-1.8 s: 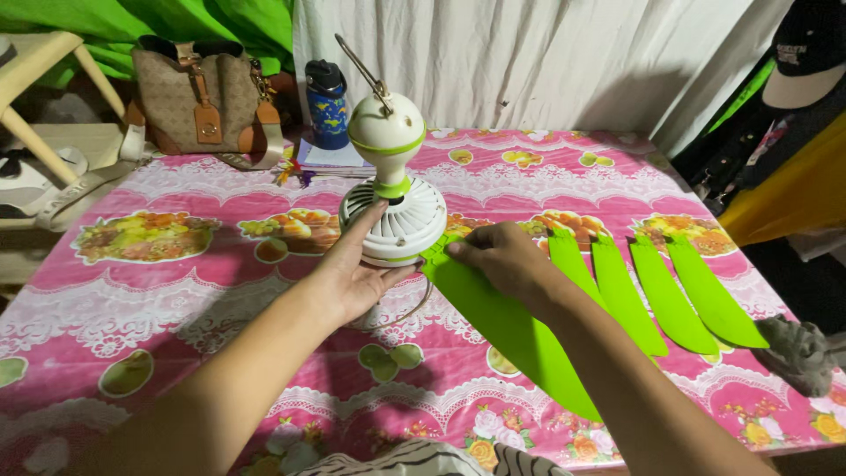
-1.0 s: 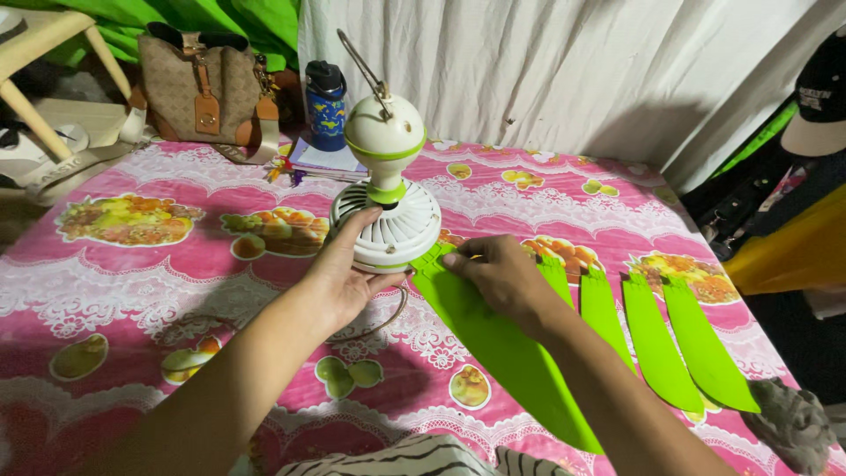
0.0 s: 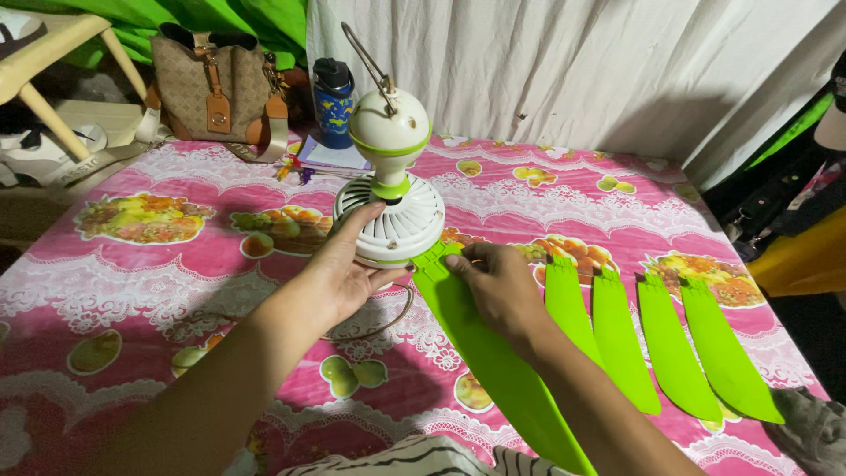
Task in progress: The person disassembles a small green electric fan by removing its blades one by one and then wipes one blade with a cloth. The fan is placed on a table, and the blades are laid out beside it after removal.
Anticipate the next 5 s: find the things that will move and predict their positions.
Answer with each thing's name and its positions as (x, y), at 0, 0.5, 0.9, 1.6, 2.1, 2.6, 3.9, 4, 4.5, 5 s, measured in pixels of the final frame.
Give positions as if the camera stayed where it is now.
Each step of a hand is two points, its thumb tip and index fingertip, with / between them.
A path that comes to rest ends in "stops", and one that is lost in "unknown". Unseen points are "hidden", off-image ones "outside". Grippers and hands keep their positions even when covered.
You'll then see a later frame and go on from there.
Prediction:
white and green fan motor body: (390, 189) (396, 184) (395, 185) (400, 189) (389, 178) (369, 185) (308, 269) (311, 269) stops
green fan blade: (500, 350) (501, 346) (500, 348) (500, 354) (491, 359) (543, 352) (535, 373) (534, 373) (507, 341) (474, 299)
left hand: (375, 210)/(384, 216) (382, 205)/(392, 213) (381, 203)/(390, 211) (382, 210)/(392, 217) (379, 199)/(391, 206) (357, 204)/(370, 213) (298, 283)/(285, 296) (301, 283)/(292, 291) (384, 305)/(392, 311) (475, 353)/(456, 263)
right hand: (450, 259)/(454, 272) (456, 256)/(458, 266) (454, 256)/(460, 265) (454, 264)/(461, 273) (457, 257)/(459, 267) (487, 276)/(490, 280) (545, 280)/(535, 296) (542, 279)/(532, 295) (539, 266)/(528, 278) (546, 263)/(542, 262)

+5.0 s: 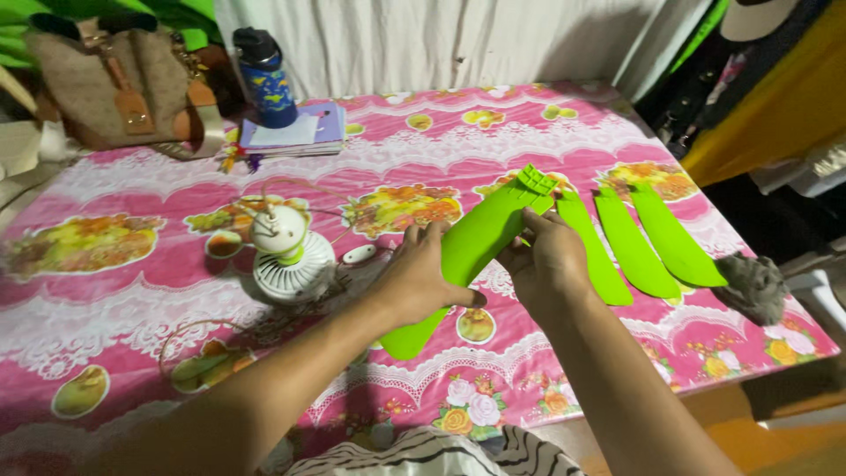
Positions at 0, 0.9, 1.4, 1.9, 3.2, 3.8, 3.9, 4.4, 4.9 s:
green fan blade: (467, 254) (570, 211) (584, 219) (575, 233) (455, 264) (464, 252) (464, 251) (474, 262) (488, 258)
gray cloth: (753, 286) (753, 286) (774, 272) outside (527, 211) (569, 172) (574, 169) (583, 178) (577, 171)
left hand: (479, 304)/(441, 223) (604, 222)/(559, 204) (620, 228)/(566, 212) (587, 232)/(585, 213) (462, 240)/(470, 192) (467, 228)/(468, 194) (469, 229)/(472, 197) (482, 240)/(497, 205) (482, 220)/(476, 180)
right hand: (528, 204)/(523, 204) (691, 300)/(694, 247) (730, 310)/(716, 270) (779, 281)/(760, 264) (485, 229)/(493, 196) (513, 182)/(521, 152) (513, 190)/(522, 157) (524, 197)/(529, 163) (520, 189)/(529, 156)

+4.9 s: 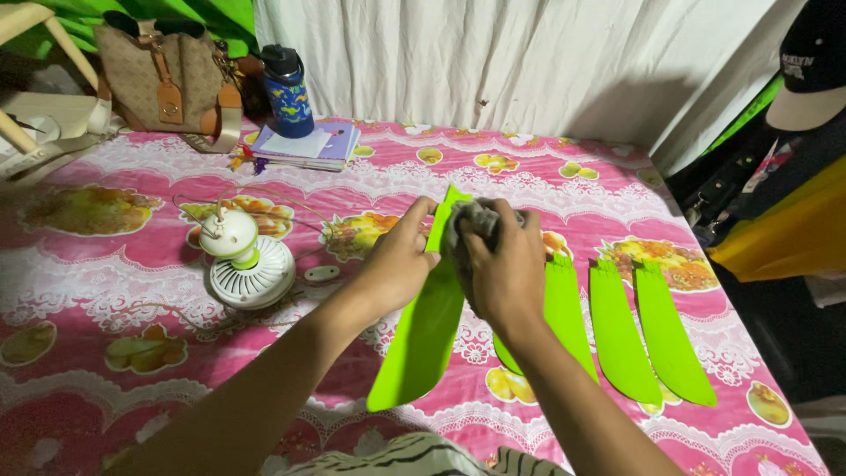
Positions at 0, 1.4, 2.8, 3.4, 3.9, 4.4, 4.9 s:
green fan blade: (432, 299) (422, 256) (433, 295) (421, 296) (426, 294) (437, 283) (460, 303)
gray cloth: (473, 227) (499, 245) (477, 230) (464, 227) (481, 234) (514, 242) (475, 215)
left hand: (433, 259)/(436, 217) (405, 250)/(437, 181) (424, 262)/(448, 193) (411, 262)/(440, 192) (423, 261)/(451, 194) (419, 251)/(412, 187) (447, 271)/(443, 192)
right hand: (466, 234)/(483, 202) (498, 225)/(502, 210) (479, 242)/(494, 204) (460, 232)/(475, 201) (473, 232)/(490, 200) (521, 210)/(519, 208) (473, 235)/(486, 182)

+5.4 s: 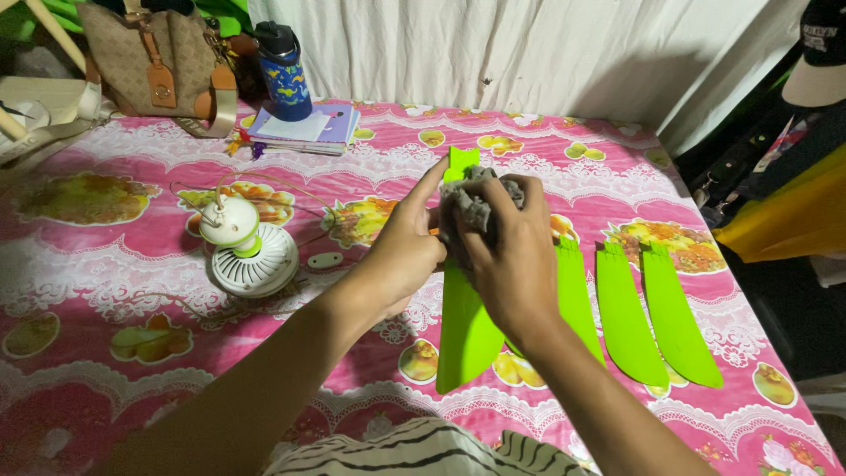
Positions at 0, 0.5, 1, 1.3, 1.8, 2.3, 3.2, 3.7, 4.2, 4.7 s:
green fan blade: (463, 280) (464, 262) (464, 255) (453, 259) (458, 261) (461, 262) (466, 252) (473, 262) (466, 264) (459, 258)
gray cloth: (472, 205) (485, 202) (490, 188) (472, 206) (478, 208) (490, 202) (496, 201) (488, 197) (478, 200) (471, 204)
left hand: (458, 245)/(453, 152) (439, 237)/(432, 153) (438, 230)/(433, 143) (437, 231)/(431, 142) (437, 237)/(431, 149) (438, 235)/(429, 150) (443, 224)/(424, 138) (445, 187)/(462, 180) (434, 178)/(452, 170) (427, 180)/(444, 168)
right hand: (467, 228)/(477, 186) (478, 215)/(488, 179) (483, 203)/(494, 158) (463, 221)/(472, 186) (468, 216)/(479, 182) (478, 211)/(491, 178) (485, 209)/(497, 179) (473, 213)/(484, 180) (462, 219)/(471, 194) (452, 229)/(462, 196)

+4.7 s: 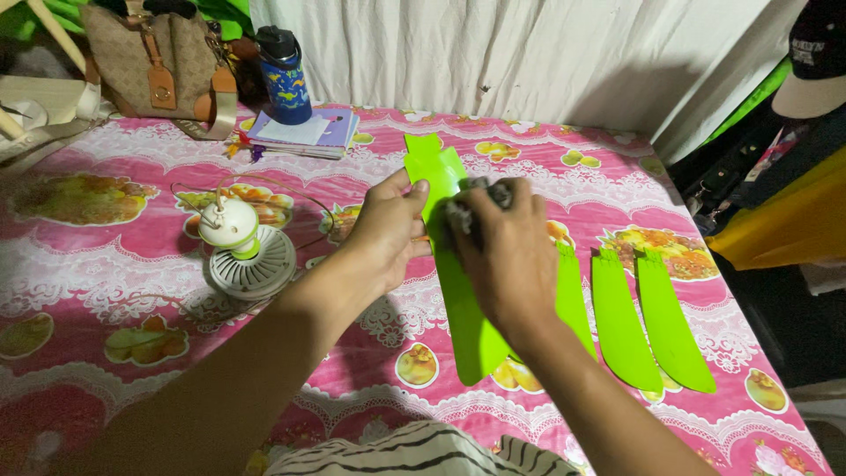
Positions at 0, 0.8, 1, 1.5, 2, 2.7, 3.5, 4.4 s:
green fan blade: (455, 262) (440, 239) (445, 252) (439, 240) (444, 216) (444, 197) (448, 205) (434, 201)
gray cloth: (468, 209) (484, 232) (451, 218) (448, 216) (480, 227) (491, 223) (471, 240) (456, 255)
left hand: (424, 184)/(441, 173) (394, 170)/(410, 158) (419, 176)/(436, 170) (408, 167)/(423, 153) (413, 166)/(440, 172) (417, 190)/(444, 189) (425, 205)/(451, 202) (408, 195)/(433, 190)
right hand: (448, 233)/(459, 201) (466, 243)/(473, 220) (438, 240)/(447, 214) (433, 241)/(444, 211) (462, 218)/(469, 206) (473, 244)/(482, 210) (463, 267)/(471, 220) (446, 284)/(449, 243)

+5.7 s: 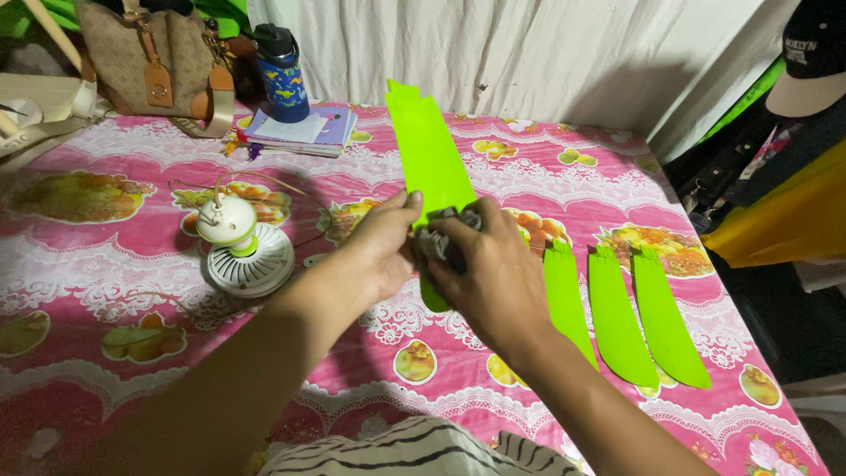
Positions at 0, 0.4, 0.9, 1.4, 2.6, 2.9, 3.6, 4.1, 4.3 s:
green fan blade: (440, 196) (437, 188) (443, 188) (442, 195) (430, 202) (442, 201) (399, 194) (440, 210) (463, 240)
gray cloth: (442, 235) (451, 225) (457, 225) (457, 237) (479, 253) (441, 266) (491, 257) (480, 246) (487, 209)
left hand: (417, 192)/(437, 185) (414, 180)/(438, 180) (423, 188)/(445, 182) (418, 196)/(441, 189) (409, 202)/(431, 196) (422, 205)/(444, 201) (377, 192)/(398, 187) (420, 213)/(442, 206) (449, 239)/(470, 234)
right hand: (434, 267)/(438, 230) (435, 252)/(444, 216) (442, 252)/(450, 211) (438, 266)/(447, 229) (458, 272)/(466, 236) (430, 291)/(435, 253) (482, 268)/(495, 234) (469, 265)/(477, 229) (467, 225)/(481, 196)

